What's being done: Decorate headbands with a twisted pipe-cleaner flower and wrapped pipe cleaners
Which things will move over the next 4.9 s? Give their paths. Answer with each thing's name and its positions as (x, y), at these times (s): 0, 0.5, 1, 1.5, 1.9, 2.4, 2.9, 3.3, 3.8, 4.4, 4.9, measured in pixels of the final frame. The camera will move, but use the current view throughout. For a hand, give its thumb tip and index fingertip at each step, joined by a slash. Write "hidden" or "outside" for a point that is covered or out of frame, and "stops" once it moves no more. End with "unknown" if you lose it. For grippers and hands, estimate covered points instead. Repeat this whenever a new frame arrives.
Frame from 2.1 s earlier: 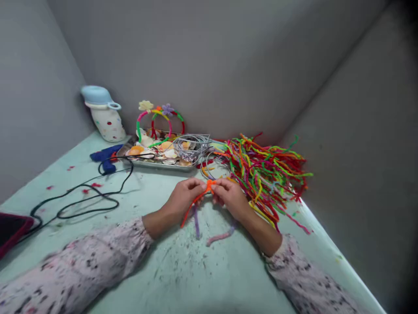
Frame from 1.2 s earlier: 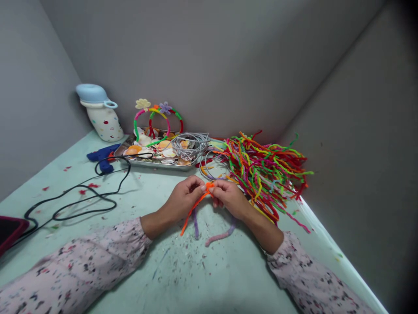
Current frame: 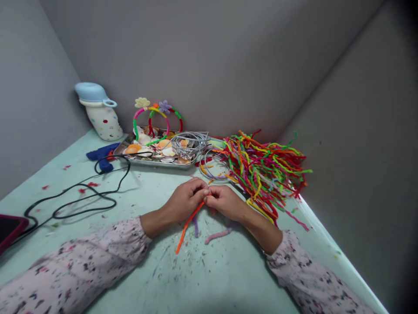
orange pipe-cleaner flower: (206, 198) (205, 189) (206, 183) (205, 181) (203, 183) (202, 183) (204, 184) (208, 188) (203, 181) stops
left hand: (207, 192)/(208, 196) (203, 182)/(202, 187) (209, 185)/(207, 185) (208, 186)/(206, 189) (207, 187)/(206, 189) (205, 187)/(204, 190) (208, 188)/(205, 192) (209, 185)/(204, 191) (205, 182)/(202, 183) (208, 183)/(207, 188) (205, 179)/(203, 185)
right hand: (207, 200)/(209, 205) (203, 193)/(204, 196) (207, 187)/(208, 191) (211, 182)/(209, 186) (209, 184)/(208, 188) (209, 186)/(208, 188) (210, 183)/(209, 188) (211, 183)/(211, 189) (202, 191)/(204, 198) (203, 195)/(202, 199) (207, 188)/(207, 193)

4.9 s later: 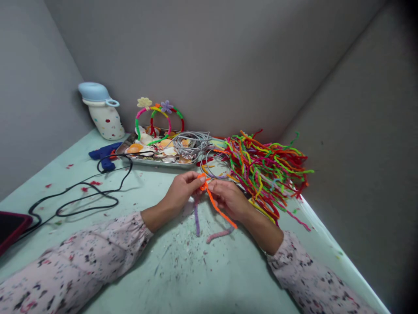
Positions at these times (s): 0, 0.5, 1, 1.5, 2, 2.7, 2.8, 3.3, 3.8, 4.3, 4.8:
left hand: (206, 178)/(205, 184) (208, 179)/(203, 185) (206, 180)/(202, 185) (205, 181)/(201, 186) (206, 180)/(202, 185) (209, 183)/(205, 187) (209, 183)/(205, 187) (210, 185)/(206, 188) (206, 184)/(205, 187) stops
right hand: (209, 187)/(209, 192) (207, 190)/(209, 194) (210, 185)/(210, 188) (210, 183)/(209, 185) (211, 182)/(205, 179) (211, 181)/(207, 180) (211, 181)/(207, 180) (211, 182)/(208, 180) (210, 186)/(206, 179) (211, 187)/(206, 184) (211, 187)/(209, 185)

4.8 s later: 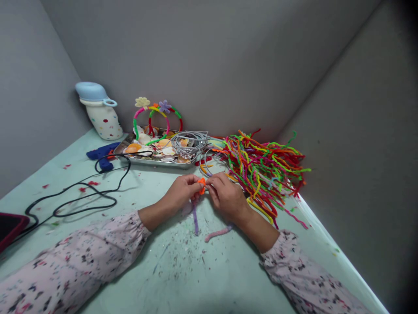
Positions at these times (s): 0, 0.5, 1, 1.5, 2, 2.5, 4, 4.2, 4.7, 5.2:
orange pipe-cleaner flower: (202, 185) (202, 185) (204, 186) (206, 187) (213, 196) (204, 184) (206, 182) (204, 183) (206, 186) (210, 195)
left hand: (205, 186)/(203, 189) (205, 186)/(201, 190) (205, 188)/(202, 190) (203, 189)/(202, 192) (209, 195)/(209, 198) (204, 183)/(201, 188) (205, 183)/(202, 186) (204, 184)/(201, 188) (206, 187)/(201, 190) (207, 197)/(207, 199)
right hand: (209, 186)/(207, 185) (209, 188)/(208, 188) (208, 190)/(208, 191) (210, 190)/(213, 197) (215, 194)/(216, 199) (212, 188)/(206, 181) (210, 185)/(208, 185) (211, 187)/(208, 180) (212, 189)/(209, 190) (213, 197)/(215, 201)

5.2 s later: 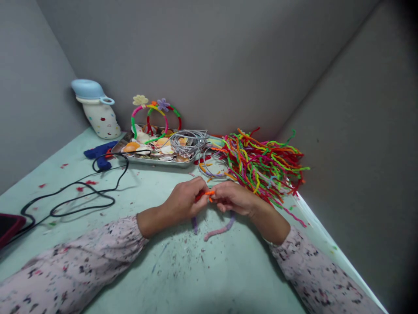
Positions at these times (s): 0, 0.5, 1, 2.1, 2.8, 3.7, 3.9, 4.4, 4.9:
orange pipe-cleaner flower: (209, 194) (205, 185) (205, 189) (203, 184) (204, 184) (204, 182) stops
left hand: (206, 196)/(206, 198) (206, 185)/(203, 187) (203, 191)/(201, 193) (205, 183)/(200, 188) (206, 183)/(203, 188) (206, 180)/(205, 185) (205, 180)/(206, 182) (202, 187)/(208, 179) (200, 185)/(203, 171)
right hand: (212, 196)/(214, 200) (209, 183)/(210, 188) (208, 188)/(208, 192) (206, 186)/(207, 192) (207, 187)/(207, 190) (208, 184)/(205, 186) (208, 182)/(205, 182) (209, 181)/(206, 181) (199, 192)/(201, 193)

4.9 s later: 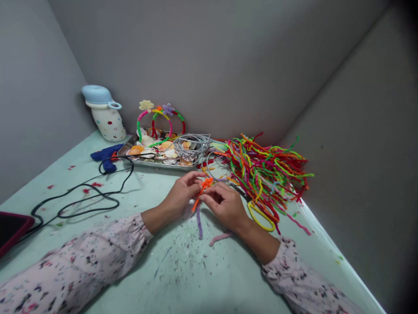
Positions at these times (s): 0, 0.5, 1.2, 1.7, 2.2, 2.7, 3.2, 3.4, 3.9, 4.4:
left hand: (203, 190)/(207, 176) (210, 184)/(211, 181) (207, 186)/(208, 182) (205, 184)/(206, 185) (208, 188)/(208, 190) (207, 191)/(205, 195) (206, 188)/(204, 190) (207, 189)/(205, 192) (211, 191)/(207, 195) (211, 191)/(207, 194)
right hand: (202, 196)/(204, 197) (205, 197)/(208, 197) (206, 196)/(205, 196) (213, 191)/(211, 192) (216, 186)/(212, 186) (216, 186)/(210, 186) (212, 191)/(210, 190) (214, 189)/(210, 188) stops

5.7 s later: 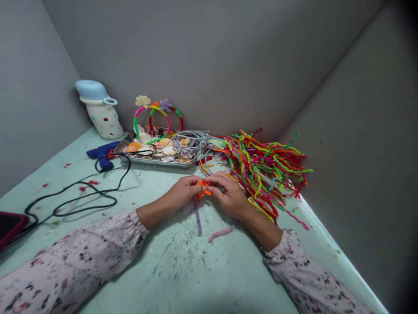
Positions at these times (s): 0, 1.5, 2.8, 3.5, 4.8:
left hand: (207, 189)/(204, 193) (205, 187)/(205, 189) (206, 188)/(210, 189) (204, 183)/(203, 184) (207, 182)/(206, 183)
right hand: (210, 188)/(203, 181) (211, 188)/(207, 186) (212, 188)/(210, 190) (213, 187)/(208, 179) (211, 183)/(209, 186)

